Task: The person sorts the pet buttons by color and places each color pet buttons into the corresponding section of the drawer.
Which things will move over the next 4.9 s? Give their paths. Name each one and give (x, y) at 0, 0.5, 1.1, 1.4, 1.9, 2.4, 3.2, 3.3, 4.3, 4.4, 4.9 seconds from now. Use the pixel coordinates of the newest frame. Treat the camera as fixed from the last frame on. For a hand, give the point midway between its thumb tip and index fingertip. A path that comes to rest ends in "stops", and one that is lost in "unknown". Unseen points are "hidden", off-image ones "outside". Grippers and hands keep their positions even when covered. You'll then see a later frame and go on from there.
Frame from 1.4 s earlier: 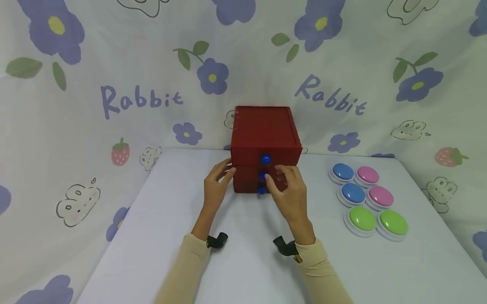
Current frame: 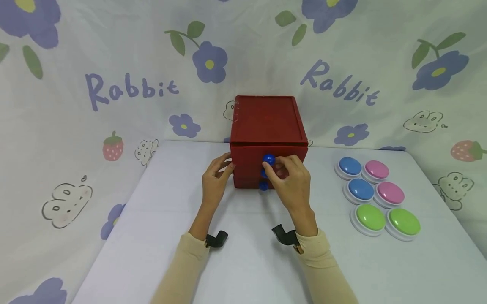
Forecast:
red drawer with blue knob: (269, 155) (269, 158) (269, 162) (270, 163) (270, 167) (269, 169) (269, 172) (269, 172) (270, 176) stops
right hand: (261, 166) (260, 172) (261, 180) (262, 185) (263, 190) (262, 195) (264, 201) (263, 202) (264, 209) (265, 210) (266, 218)

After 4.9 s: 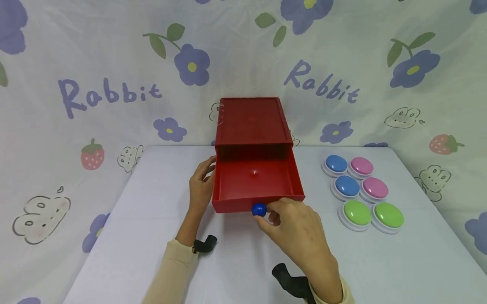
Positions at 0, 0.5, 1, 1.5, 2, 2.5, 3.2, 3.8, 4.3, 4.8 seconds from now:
green pet button with white base: (356, 214) (356, 214) (356, 214) (357, 214) (358, 214) (357, 203) (349, 176) (328, 163) (303, 161) (281, 162)
right hand: (253, 220) (268, 209) (332, 196) (353, 214) (356, 216) (355, 206) (348, 179) (327, 166) (301, 162) (277, 165)

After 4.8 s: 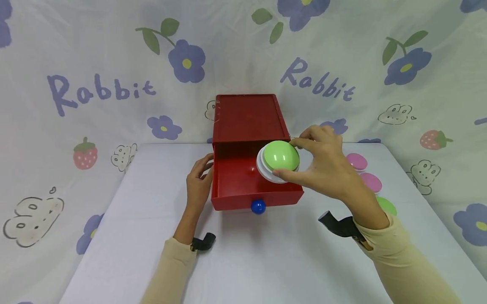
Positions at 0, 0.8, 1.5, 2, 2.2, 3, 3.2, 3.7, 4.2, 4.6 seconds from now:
green pet button with white base: (279, 160) (248, 168) (239, 178) stops
green pet button with white base: (385, 209) (385, 209) (385, 209) (385, 209) (385, 209) (385, 209) (385, 209) (382, 208) (382, 208) (376, 199)
right hand: (274, 162) (241, 170) (254, 164) (303, 169) (315, 174) (358, 193) (367, 197) (378, 208) (381, 212) (376, 204)

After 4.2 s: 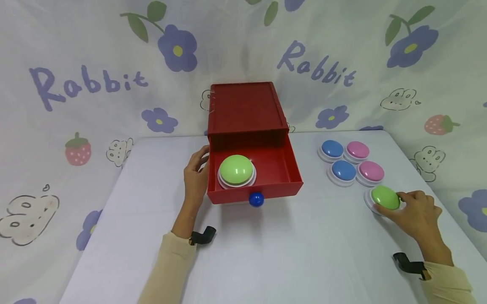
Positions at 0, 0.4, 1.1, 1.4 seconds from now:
green pet button with white base: (384, 199) (379, 190) (349, 169) (332, 164)
right hand: (383, 203) (379, 194) (352, 175) (338, 167)

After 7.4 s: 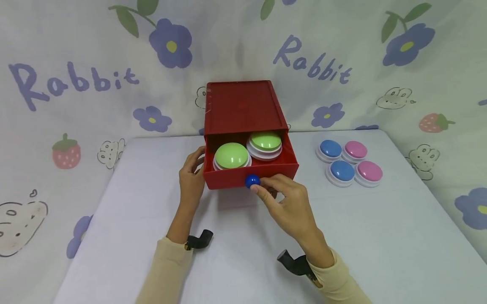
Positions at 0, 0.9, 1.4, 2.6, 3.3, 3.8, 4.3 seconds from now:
red drawer with blue knob: (250, 163) (251, 161) (250, 159) (250, 158) (249, 152) (248, 150) (247, 145)
right hand: (245, 190) (248, 184) (246, 181) (246, 176) (246, 168) (245, 161) (244, 154)

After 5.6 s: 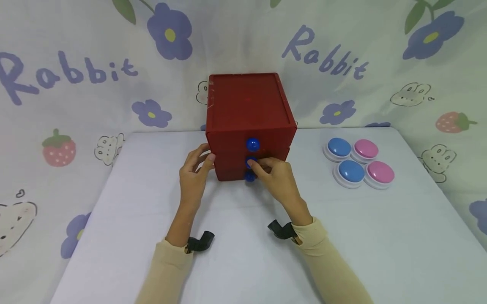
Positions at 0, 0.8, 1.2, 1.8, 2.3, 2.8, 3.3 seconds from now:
red drawer with blue knob: (250, 161) (251, 167) (252, 169) (252, 174) (253, 179) (254, 184) (254, 187)
right hand: (243, 167) (245, 177) (245, 182) (244, 192) (247, 202) (248, 213) (248, 219)

